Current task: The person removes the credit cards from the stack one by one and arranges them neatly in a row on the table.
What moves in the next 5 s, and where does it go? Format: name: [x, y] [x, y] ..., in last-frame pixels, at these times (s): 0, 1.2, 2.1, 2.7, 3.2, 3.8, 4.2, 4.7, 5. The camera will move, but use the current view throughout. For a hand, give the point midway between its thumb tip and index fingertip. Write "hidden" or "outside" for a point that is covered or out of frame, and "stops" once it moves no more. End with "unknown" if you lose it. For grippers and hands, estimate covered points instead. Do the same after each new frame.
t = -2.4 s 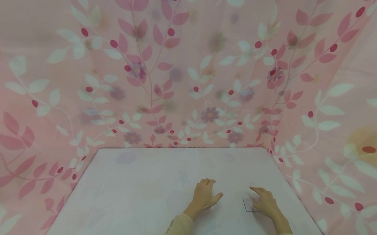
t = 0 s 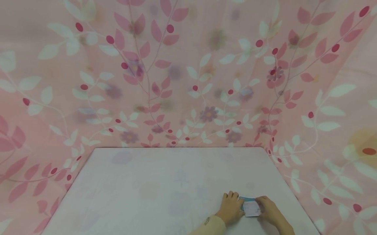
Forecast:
pale pink floral card: [252, 208] [232, 198] [207, 193] [190, 191] [174, 189] [155, 190] [146, 190] [134, 191] [128, 193]
left hand: [244, 209] [227, 199] [201, 194] [182, 192] [167, 189] [148, 191] [138, 192] [126, 193] [122, 195]
right hand: [257, 211] [234, 201] [209, 196] [192, 194] [177, 191] [158, 193] [149, 194] [136, 194] [131, 197]

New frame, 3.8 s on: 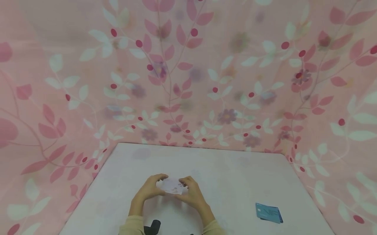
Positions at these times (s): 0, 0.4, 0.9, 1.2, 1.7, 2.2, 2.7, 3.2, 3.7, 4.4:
pale pink floral card: [172, 186] [163, 186] [152, 185] [147, 187] [142, 191] [142, 193] [142, 193] [142, 194] stops
left hand: [165, 187] [156, 186] [145, 187] [141, 188] [135, 192] [136, 195] [136, 195] [136, 195] [136, 195] [146, 191]
right hand: [175, 189] [166, 189] [154, 189] [149, 190] [145, 193] [145, 196] [146, 196] [148, 195] [148, 196] [165, 194]

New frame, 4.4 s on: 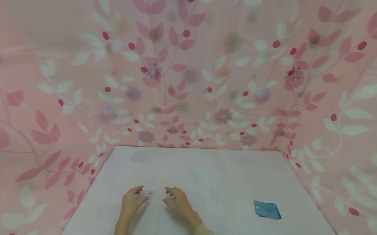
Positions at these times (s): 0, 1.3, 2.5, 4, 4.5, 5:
left hand: [144, 193] [199, 190] [234, 200] [253, 211] [254, 214] [256, 214]
right hand: [163, 196] [226, 197] [264, 205] [270, 213] stops

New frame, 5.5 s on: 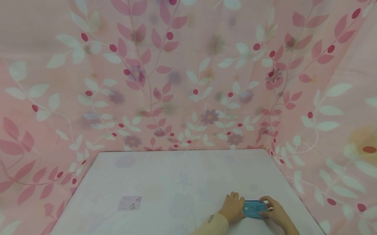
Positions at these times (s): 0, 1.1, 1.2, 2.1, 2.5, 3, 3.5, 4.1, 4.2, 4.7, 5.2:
teal VIP card: [256, 209] [239, 202] [237, 201] [216, 198] [207, 197] [195, 196] [179, 197] [164, 199] [161, 199] [153, 201] [151, 202]
left hand: [245, 212] [230, 202] [228, 202] [207, 198] [198, 197] [184, 197] [169, 199] [154, 201] [151, 201] [142, 204] [140, 205]
right hand: [259, 209] [245, 206] [243, 206] [221, 201] [212, 200] [199, 198] [184, 200] [168, 201] [166, 202] [157, 203] [154, 205]

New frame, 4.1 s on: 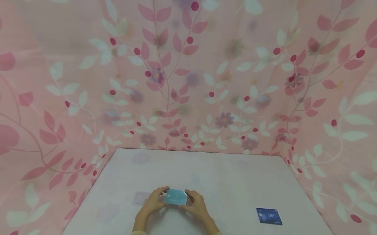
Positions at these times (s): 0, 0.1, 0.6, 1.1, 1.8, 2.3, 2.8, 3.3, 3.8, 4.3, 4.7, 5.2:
teal VIP card: [176, 197] [174, 198] [166, 199] [164, 200] [162, 201] [161, 201] [164, 202] stops
left hand: [166, 198] [164, 198] [155, 201] [153, 201] stops
right hand: [180, 200] [178, 200] [170, 201] [167, 202] [165, 203] [164, 204] [167, 204] stops

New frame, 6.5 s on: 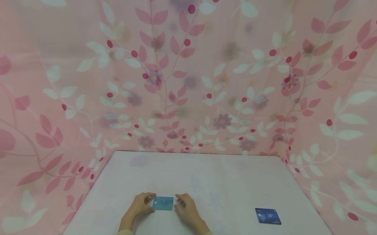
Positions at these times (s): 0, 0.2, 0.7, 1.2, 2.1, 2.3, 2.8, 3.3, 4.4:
left hand: [153, 204] [155, 199] [174, 193] [190, 194] [208, 197] [213, 197] [221, 201] [233, 207] [249, 216]
right hand: [173, 201] [180, 200] [197, 198] [211, 199] [233, 204] [238, 205] [249, 209] [262, 214] [268, 218]

